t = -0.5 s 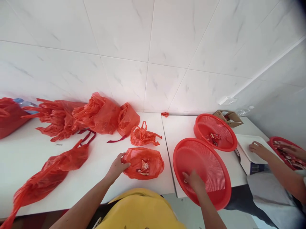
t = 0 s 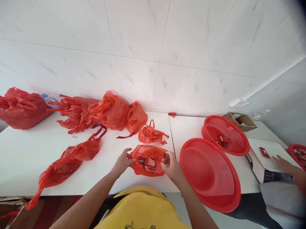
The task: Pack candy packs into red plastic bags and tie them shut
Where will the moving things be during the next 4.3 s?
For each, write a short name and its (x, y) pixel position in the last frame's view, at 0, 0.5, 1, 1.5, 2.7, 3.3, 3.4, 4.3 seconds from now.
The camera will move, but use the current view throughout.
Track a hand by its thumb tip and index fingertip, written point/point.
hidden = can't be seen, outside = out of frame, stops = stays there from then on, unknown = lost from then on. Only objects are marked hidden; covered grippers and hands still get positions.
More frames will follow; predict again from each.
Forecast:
red plastic bag: (149, 161) (147, 161) (141, 154) (138, 163) (134, 170) (135, 170) (136, 170) (141, 168)
handful of candy packs: (151, 165) (145, 164) (139, 155) hidden hidden hidden hidden hidden
left hand: (135, 158)/(132, 149) (127, 155)/(127, 146) (110, 145)/(113, 137) (111, 151)/(119, 135) (132, 158)/(135, 158) (135, 159)/(135, 159) (135, 160)/(135, 160) (124, 175)/(128, 163)
right hand: (164, 162)/(166, 154) (165, 161)/(166, 162) (167, 153)/(171, 158) (166, 154)/(170, 159) (142, 151)/(136, 155) (142, 158)/(139, 157) (142, 158)/(138, 157) (154, 160)/(155, 159)

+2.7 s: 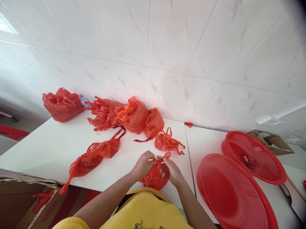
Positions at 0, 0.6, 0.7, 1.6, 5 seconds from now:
left hand: (153, 163)/(157, 163) (156, 164)/(156, 165) (156, 165)/(156, 165) (145, 179)/(148, 167) (93, 145)/(86, 143)
right hand: (165, 157)/(157, 161) (162, 165)/(158, 163) (162, 165)/(158, 163) (171, 169)/(172, 168) (168, 153)/(170, 144)

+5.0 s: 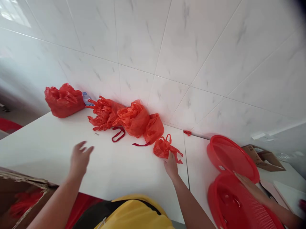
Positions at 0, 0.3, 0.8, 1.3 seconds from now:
red plastic bag: (164, 148) (154, 159) (158, 164) (155, 165)
left hand: (94, 145)/(86, 143) (143, 163)/(143, 153) (144, 149)/(145, 148) (147, 169)/(147, 167)
right hand: (166, 161)/(169, 151) (160, 169)/(159, 165) (166, 178)/(164, 179) (166, 167)/(167, 157)

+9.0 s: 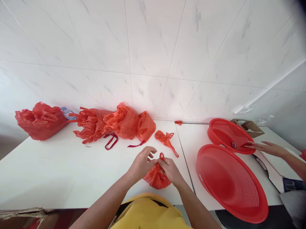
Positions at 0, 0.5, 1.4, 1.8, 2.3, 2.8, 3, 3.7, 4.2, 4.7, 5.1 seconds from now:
red plastic bag: (157, 176) (157, 173) (158, 166) (155, 151) (156, 152) (138, 156) (133, 150) (130, 150) (132, 153) stops
red plastic bag: (165, 139) (165, 139) (165, 139) (165, 139) (165, 139) (165, 139) (165, 139) (165, 139) (165, 140) (165, 157) (161, 157)
left hand: (155, 162)/(158, 156) (153, 161)/(152, 163) (155, 158)/(154, 158) (138, 150)/(138, 152) (156, 163)/(157, 146) (132, 156)/(132, 154) (129, 152)/(128, 150) (131, 164)/(133, 152) (151, 163)/(151, 154) (163, 155)/(161, 155) (156, 152)/(155, 155)
right hand: (158, 159)/(160, 169) (165, 158)/(156, 160) (165, 152)/(162, 148) (170, 150)/(173, 148) (172, 167)/(173, 166) (171, 169)/(172, 168) (171, 167)/(172, 168) (171, 164)/(171, 165) (171, 152)/(170, 145) (169, 172)/(164, 168) (173, 158)/(173, 161)

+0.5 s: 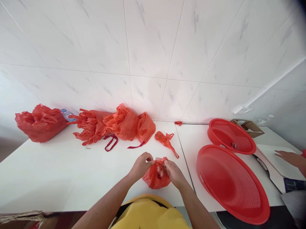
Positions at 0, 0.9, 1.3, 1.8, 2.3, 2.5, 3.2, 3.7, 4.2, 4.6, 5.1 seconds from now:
red plastic bag: (156, 175) (157, 168) (155, 152) (156, 154) (138, 157) (133, 151) (130, 151) (131, 154) stops
red plastic bag: (165, 140) (165, 140) (165, 140) (165, 140) (165, 140) (165, 140) (165, 140) (164, 141) (165, 158) (161, 158) (166, 158)
left hand: (152, 162)/(152, 164) (154, 159)/(154, 159) (138, 152)/(138, 153) (156, 164)/(157, 148) (132, 157)/(132, 156) (129, 154)/(128, 151) (131, 165)/(132, 153) (151, 165)/(151, 155) (163, 156)/(161, 156) (156, 153)/(155, 156) (158, 153)/(158, 156)
right hand: (165, 159)/(156, 161) (165, 154)/(162, 149) (170, 151)/(172, 149) (172, 169)/(173, 167) (171, 170)/(172, 169) (171, 168)/(172, 169) (171, 165)/(171, 166) (171, 153)/(170, 146) (169, 173)/(164, 170) (173, 159)/(173, 162) (176, 149)/(176, 152)

